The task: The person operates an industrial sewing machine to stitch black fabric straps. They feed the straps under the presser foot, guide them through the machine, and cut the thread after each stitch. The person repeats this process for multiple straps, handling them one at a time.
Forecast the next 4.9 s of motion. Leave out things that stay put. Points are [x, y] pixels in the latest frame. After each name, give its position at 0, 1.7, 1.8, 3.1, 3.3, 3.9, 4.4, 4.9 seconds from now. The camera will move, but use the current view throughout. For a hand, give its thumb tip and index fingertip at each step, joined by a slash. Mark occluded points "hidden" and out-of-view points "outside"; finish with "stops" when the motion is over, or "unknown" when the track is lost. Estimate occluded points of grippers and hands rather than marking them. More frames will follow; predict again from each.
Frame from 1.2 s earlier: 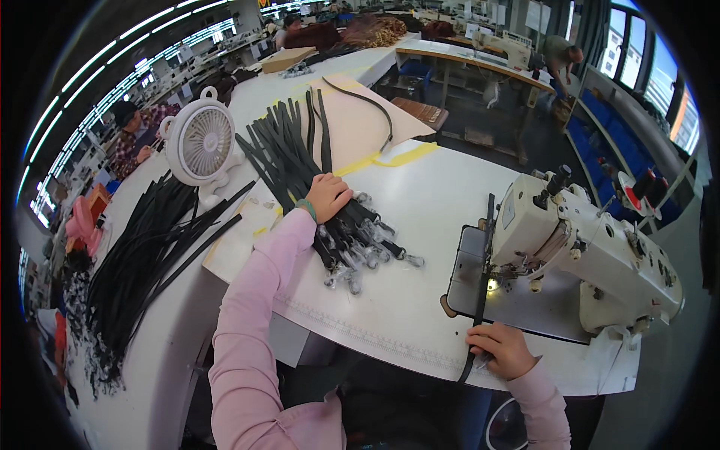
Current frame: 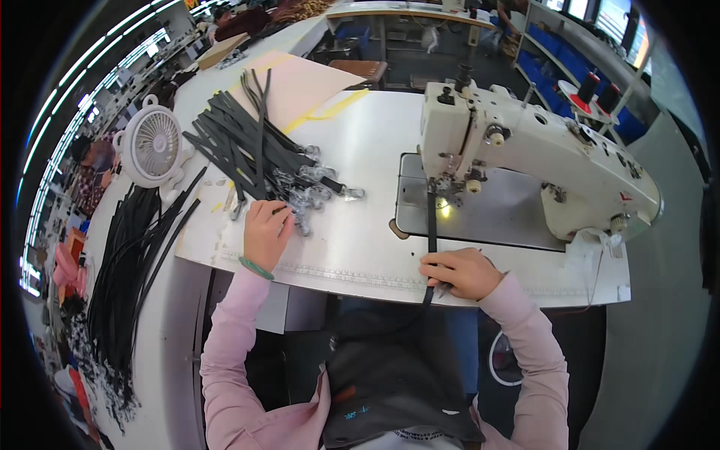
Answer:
black strap with metal clasp: [432, 256] [430, 247] [430, 247] [432, 226] [432, 222] [431, 204] [430, 200] [431, 192]
metal thread snips: [443, 289] [437, 282] [438, 282] [443, 283] [442, 283] [446, 280] [454, 261] [454, 235]
left hand: [289, 220]/[289, 212] [420, 237]/[427, 214] [420, 237]/[427, 214] [423, 238]/[430, 215] [422, 238]/[429, 215] [424, 238]/[428, 216] [419, 228]/[429, 219] [423, 216]/[427, 207]
right hand: [435, 279]/[429, 269] [434, 277]/[429, 267] [434, 277]/[429, 267] [434, 277]/[431, 266] [434, 276]/[431, 266] [439, 277]/[433, 268] [452, 258]/[440, 245] [454, 234]/[447, 222]

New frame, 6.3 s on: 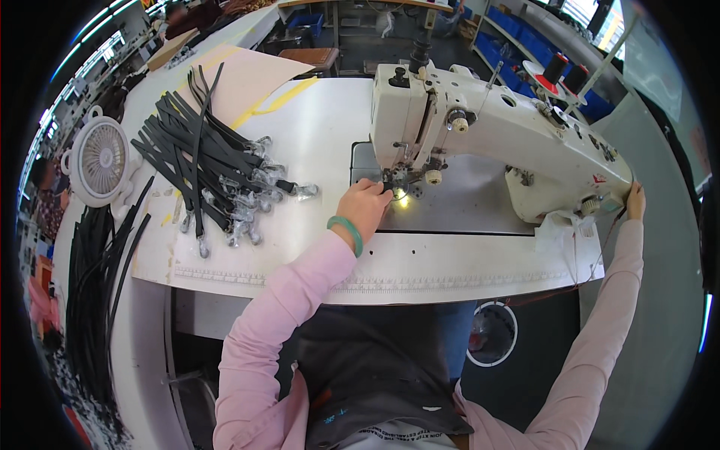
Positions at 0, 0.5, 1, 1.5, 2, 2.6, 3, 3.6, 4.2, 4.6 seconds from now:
black strap with metal clasp: [387, 178] [375, 180] [378, 180] [381, 179] [380, 179] [381, 178] [377, 174] [358, 123] hidden hidden
black strap with metal clasp: [196, 154] [196, 154] [196, 154] [196, 154] [196, 154] [196, 154] [196, 154] [196, 154] [226, 263] [318, 333]
metal thread snips: hidden hidden hidden hidden hidden hidden hidden hidden [469, 284] [446, 316]
sewing machine handwheel: [631, 188] [616, 181] [620, 181] [622, 185] [622, 184] [621, 186] [623, 186] [618, 178] [623, 183] [623, 183]
left hand: [384, 201]/[388, 196] [369, 205]/[375, 196] [374, 203]/[378, 195] [375, 201]/[378, 196] [375, 204]/[376, 202] [374, 202]/[378, 196] [370, 202]/[379, 190] [349, 171]/[350, 162] [265, 316]/[272, 308] [360, 281]/[380, 280]
right hand: [634, 177]/[636, 181] [623, 177]/[620, 179] [619, 189]/[613, 190] [615, 197]/[606, 196] [619, 190]/[614, 191] [614, 201]/[608, 199] [624, 189]/[620, 189] [616, 190]/[609, 186] [450, 276]/[440, 266] [409, 354]/[383, 340]

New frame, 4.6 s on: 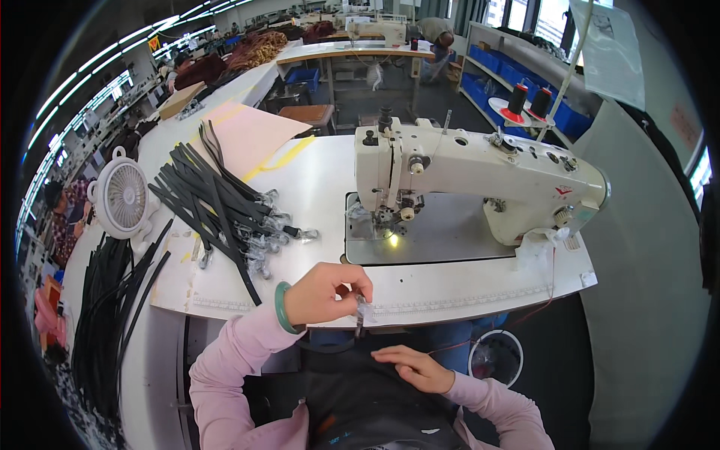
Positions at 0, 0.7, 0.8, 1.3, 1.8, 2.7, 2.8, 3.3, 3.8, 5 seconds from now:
black strap with metal clasp: [321, 349] [369, 300] [371, 303] [381, 299] [364, 298] [386, 296] [382, 297] [385, 297] [389, 297] [396, 294]
metal thread snips: [437, 336] [418, 372] [415, 373] [499, 306] hidden hidden hidden hidden hidden hidden
sewing machine handwheel: [605, 191] [605, 191] [605, 191] [605, 191] [608, 188] [611, 186] [602, 185] [609, 191] [608, 190] [625, 194]
left hand: [352, 299]/[368, 298] [320, 240]/[335, 228] [335, 267]/[348, 247] [365, 263]/[372, 244] [355, 256]/[364, 238] [369, 254]/[379, 236] [366, 257]/[374, 237] [370, 253]/[376, 234] [372, 254]/[376, 233] [373, 252]/[384, 234]
right hand: [401, 367]/[379, 357] [402, 377]/[416, 376] [401, 377]/[415, 377] [486, 287]/[487, 278] [609, 184]/[609, 187] [606, 163]/[608, 172] [600, 165]/[600, 179] [609, 180]/[606, 188] [613, 190]/[610, 192] [608, 211]/[605, 211]

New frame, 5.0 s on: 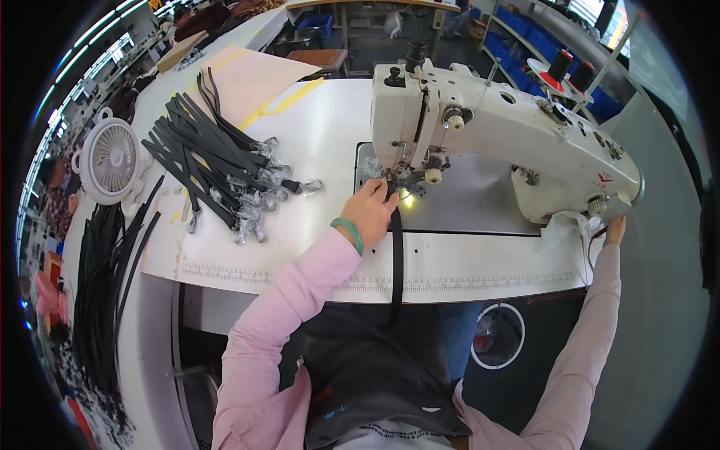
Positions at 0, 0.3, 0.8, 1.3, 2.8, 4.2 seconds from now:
black strap with metal clasp: [398, 261] [392, 262] [392, 263] [390, 262] [391, 261] [387, 245]
sewing machine handwheel: [639, 189] [626, 182] stops
left hand: [377, 215]/[391, 196] [374, 217]/[386, 196] [375, 218]/[385, 198] [376, 215]/[384, 194] [374, 207]/[382, 193] [360, 211]/[376, 205]
right hand: [620, 202]/[617, 201] [629, 174]/[625, 180] [634, 185]/[631, 182] [629, 162]/[630, 164] [623, 194]/[617, 193] [393, 289]/[391, 277]

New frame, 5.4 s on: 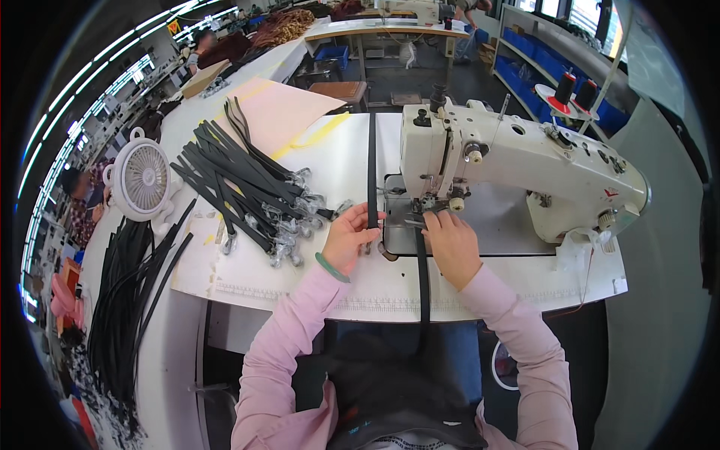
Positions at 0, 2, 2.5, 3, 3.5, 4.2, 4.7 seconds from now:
black strap with metal clasp: [372, 174] [279, 193] stops
black strap with metal clasp: [424, 281] [424, 282] [424, 280] [426, 293] [425, 291] [421, 249] [420, 233]
metal thread snips: [417, 223] [436, 292] stops
left hand: [378, 232]/[376, 205] [334, 282]/[340, 261] [410, 246]/[416, 232] [415, 255]/[419, 230] stops
right hand: [431, 232]/[431, 220] [430, 281]/[424, 274] stops

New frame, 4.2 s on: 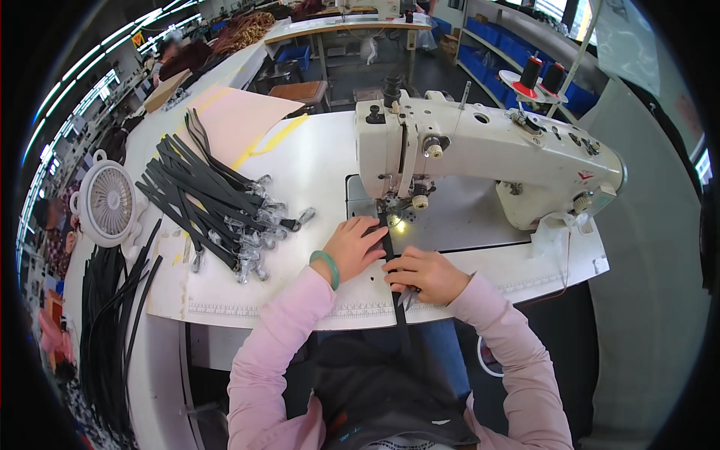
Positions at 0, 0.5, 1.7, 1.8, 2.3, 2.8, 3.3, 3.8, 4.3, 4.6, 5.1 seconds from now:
black strap with metal clasp: [389, 250] [386, 233] [384, 217] [384, 215] [382, 206] [361, 171] [368, 169] [367, 169] [299, 166] [316, 163] [312, 160]
metal thread snips: [408, 297] [408, 297] [420, 294] [428, 295] [447, 293] [620, 185] hidden hidden hidden hidden hidden
left hand: [380, 253]/[385, 229] [383, 258]/[387, 230] [383, 247]/[383, 236] [380, 245]/[382, 235] [377, 232]/[379, 225] [369, 204]/[376, 199] [376, 203]/[384, 195] [375, 202]/[382, 198] [374, 219]/[370, 217] stops
right hand: [403, 286]/[394, 280] [403, 286]/[394, 280] [408, 281]/[404, 274] [415, 281]/[413, 273] [434, 277]/[434, 269] [617, 170]/[615, 159] [628, 175]/[625, 182] [627, 177]/[623, 181] [625, 178]/[620, 179] [620, 187]/[611, 181] [627, 173]/[621, 177]

